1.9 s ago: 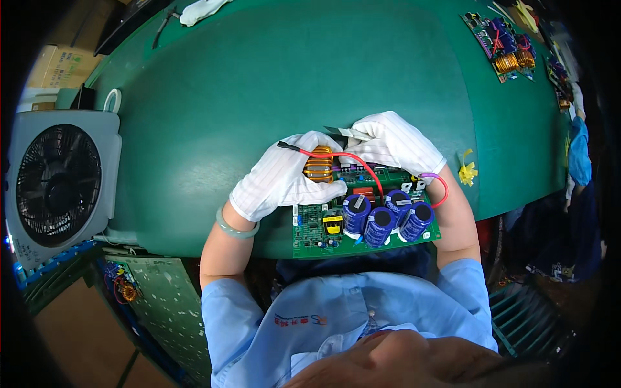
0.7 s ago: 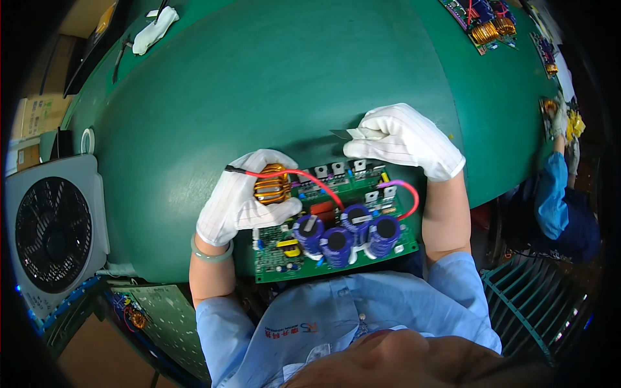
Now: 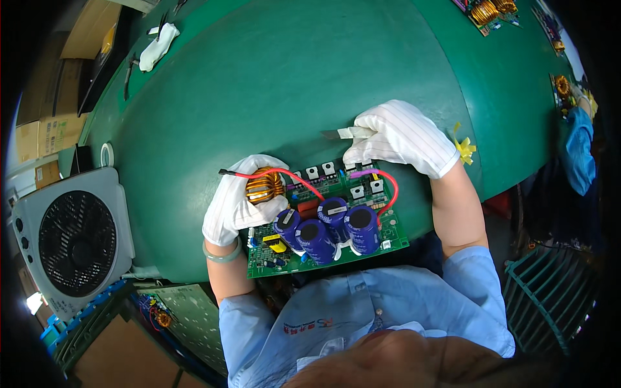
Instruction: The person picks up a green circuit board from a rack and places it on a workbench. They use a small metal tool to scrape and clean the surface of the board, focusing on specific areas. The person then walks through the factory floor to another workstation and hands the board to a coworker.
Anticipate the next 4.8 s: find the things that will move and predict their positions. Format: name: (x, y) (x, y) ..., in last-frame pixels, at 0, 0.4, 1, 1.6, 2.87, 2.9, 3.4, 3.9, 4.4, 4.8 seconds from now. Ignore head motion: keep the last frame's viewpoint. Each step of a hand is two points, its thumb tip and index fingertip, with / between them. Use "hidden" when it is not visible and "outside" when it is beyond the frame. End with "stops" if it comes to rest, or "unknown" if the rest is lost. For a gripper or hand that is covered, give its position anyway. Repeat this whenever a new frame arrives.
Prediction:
green circuit board with copper coil and blue capacitors: (323, 217) (324, 216) (325, 213) (325, 213) (314, 216) (313, 215) (300, 203) (330, 169) (335, 172) (327, 174)
small metal scraper blade with taped grip: (343, 134) (343, 131) (351, 146) (349, 128) (333, 152) (332, 151) (343, 153) (373, 74) (354, 141) (361, 132)
left hand: (282, 202)/(280, 169) (276, 202)/(279, 168) (281, 200)/(280, 168) (289, 200)/(283, 167) (279, 197)/(275, 168) (278, 196)/(273, 169) (276, 185)/(273, 160) (288, 172)/(275, 138) (308, 178)/(292, 134) (313, 181)/(294, 137)
right hand: (353, 152)/(377, 137) (348, 151)/(377, 136) (363, 156)/(372, 143) (335, 155)/(340, 140) (346, 181)/(360, 155) (344, 179)/(360, 153) (360, 191)/(354, 171) (346, 101)/(339, 85) (361, 170)/(370, 143) (364, 160)/(367, 140)

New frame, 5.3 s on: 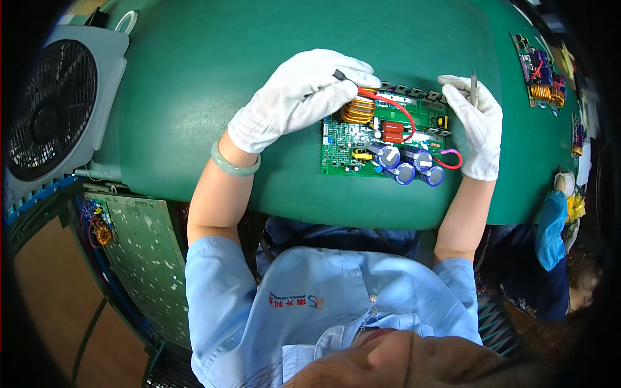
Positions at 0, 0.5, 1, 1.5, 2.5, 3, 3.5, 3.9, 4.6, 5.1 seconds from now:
green circuit board with copper coil and blue capacitors: (386, 131) (391, 128) (394, 68) (393, 69) (424, 87) (431, 106) (439, 114) (442, 116) (386, 87) (381, 89)
small metal scraper blade with taped grip: (474, 87) (537, 103) (490, 81) (491, 80) (495, 80) (498, 85) (504, 92) (507, 91) (500, 112) (495, 115)
left hand: (351, 92)/(370, 83) (366, 125)/(376, 96) (351, 64)/(362, 58) (345, 62)/(359, 59) (376, 86)/(388, 84) (394, 121)/(401, 101) (404, 143)/(404, 108) (402, 148)/(402, 110) (338, 108)/(347, 87) (340, 107)/(348, 75)
right hand: (445, 89)/(444, 79) (533, 95)/(501, 74) (473, 75)/(458, 60) (471, 75)/(458, 59) (478, 80)/(462, 59) (481, 80)/(467, 66) (487, 88)/(472, 68) (493, 88)/(476, 65) (477, 97)/(461, 84) (463, 101)/(451, 87)

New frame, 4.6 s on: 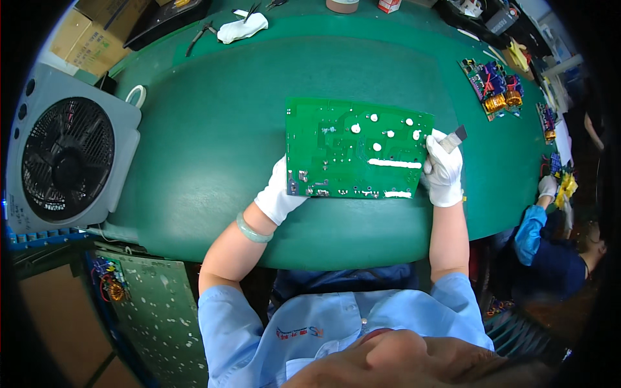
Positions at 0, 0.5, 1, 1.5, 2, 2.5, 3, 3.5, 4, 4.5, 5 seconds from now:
green circuit board with copper coil and blue capacitors: (357, 149) (346, 153) (342, 149) (342, 146) (340, 145) (339, 146) (341, 149) (325, 128) stops
small metal scraper blade with taped grip: (453, 140) (447, 144) (441, 137) (437, 130) (437, 129) (437, 128) (439, 130) (357, 156) (342, 162) (341, 163) (366, 138)
left hand: (322, 174)/(327, 155) (323, 173)/(325, 146) (312, 165)/(322, 144) (313, 161)/(323, 144) (309, 165)/(320, 148) (300, 156)/(321, 144) (298, 148)/(324, 143) (290, 135)/(312, 126) (291, 144)/(307, 135) (285, 138)/(307, 132) (290, 137)/(309, 124)
right hand: (430, 135)/(417, 128) (417, 143)/(407, 135) (416, 137)/(401, 131) (414, 130)/(400, 125) (413, 130)/(401, 124) (412, 130)/(401, 122) (415, 127)/(403, 121) (363, 165)/(371, 148) (352, 175)/(360, 158) (350, 175)/(358, 155) (365, 152)/(377, 137)

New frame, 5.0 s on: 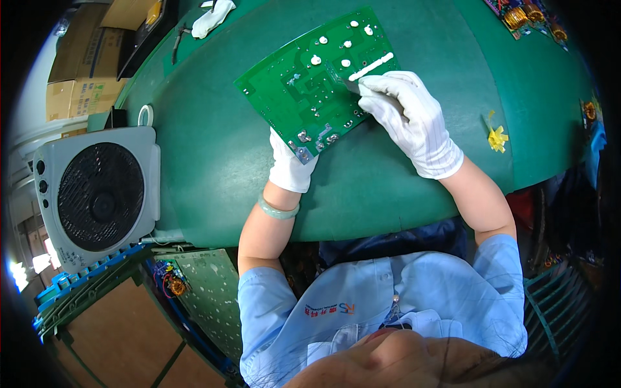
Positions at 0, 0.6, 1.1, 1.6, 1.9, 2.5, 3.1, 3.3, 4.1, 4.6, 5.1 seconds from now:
green circuit board with copper coil and blue capacitors: (322, 83) (324, 87) (197, 240) (210, 329) (208, 325) (188, 307) stops
green circuit board with copper coil and blue capacitors: (507, 13) (507, 13) (507, 13) (507, 13) (507, 13) (507, 13) (507, 13) (507, 13) (507, 13) outside (442, 3)
small metal scraper blade with taped grip: (360, 88) (420, 56) hidden hidden hidden hidden hidden hidden (451, 33) (424, 48) (387, 71)
left hand: (285, 108)/(304, 87) (312, 115)/(309, 86) (195, 263)/(195, 239) (222, 311)/(217, 317) (218, 309)/(216, 316) (199, 298)/(193, 303) (192, 331)/(196, 327) (152, 293)/(152, 289) (338, 87)/(332, 80) (331, 91)/(327, 87) (332, 88)/(327, 82)
right hand: (365, 104)/(372, 84) (401, 55)/(405, 24) (438, 30)/(435, 10) (409, 41)/(407, 25) (418, 41)/(418, 28) (422, 43)/(422, 30) (421, 42)/(419, 28) (423, 40)/(419, 27) (446, 36)/(447, 26) (501, 22)/(512, 6) (441, 31)/(452, 13)

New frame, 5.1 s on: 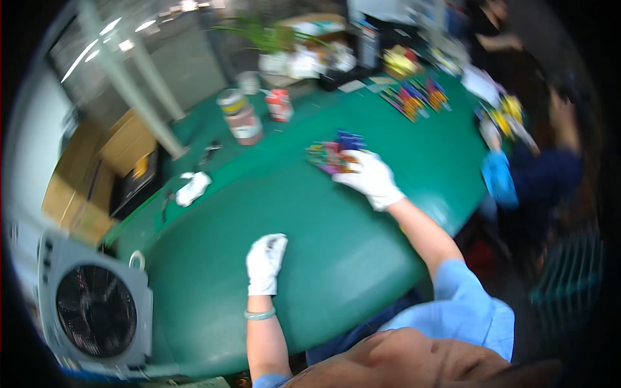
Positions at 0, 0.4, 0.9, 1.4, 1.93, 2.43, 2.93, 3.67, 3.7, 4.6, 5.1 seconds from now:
green circuit board with copper coil and blue capacitors: (337, 157) (275, 240) (303, 255) (307, 256) (307, 249) (301, 252) (300, 259) (329, 282) (329, 281) (330, 279) (334, 279)
small metal scraper blade with taped grip: (314, 221) (295, 244) (310, 230) (324, 223) (334, 228) (337, 232) (347, 182) (313, 252) (313, 252) (324, 247) (328, 231)
left hand: (283, 243)/(279, 239) (250, 238)/(234, 235) (276, 247)/(276, 242) (274, 249)/(287, 228) (281, 278)/(288, 274) (284, 281)/(288, 269) (282, 263)/(266, 240) (319, 279)/(299, 257) (319, 279)/(299, 256) (316, 281)/(299, 259) (311, 281)/(297, 259)
right hand: (341, 178)/(346, 159) (294, 244)/(290, 239) (307, 242)/(305, 237) (317, 242)/(308, 238) (338, 247)/(334, 251) (343, 246)/(341, 255) (329, 197)/(323, 190) (318, 264)/(330, 248) (317, 263)/(330, 247) (332, 250)/(335, 241) (332, 237)/(348, 228)

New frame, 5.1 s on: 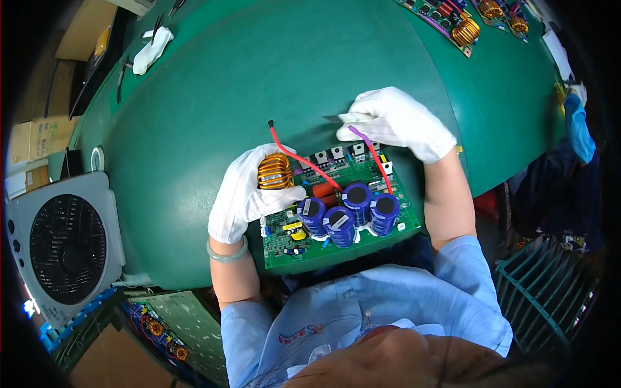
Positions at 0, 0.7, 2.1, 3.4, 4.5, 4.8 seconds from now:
green circuit board with copper coil and blue capacitors: (336, 203) (335, 202) (320, 195) (291, 149) (283, 146) (257, 160)
small metal scraper blade with taped grip: (342, 118) (345, 113) (349, 125) (304, 76) (349, 58) (351, 62)
left hand: (300, 193)/(286, 153) (299, 194)/(286, 157) (288, 181)/(279, 150) (256, 147)/(233, 116) (254, 160)/(231, 120) (223, 158)/(225, 132)
right hand: (346, 131)/(373, 124) (351, 143)/(367, 127) (361, 151)/(365, 139) (324, 110)/(296, 93) (335, 82)/(317, 66) (336, 81)/(319, 68)

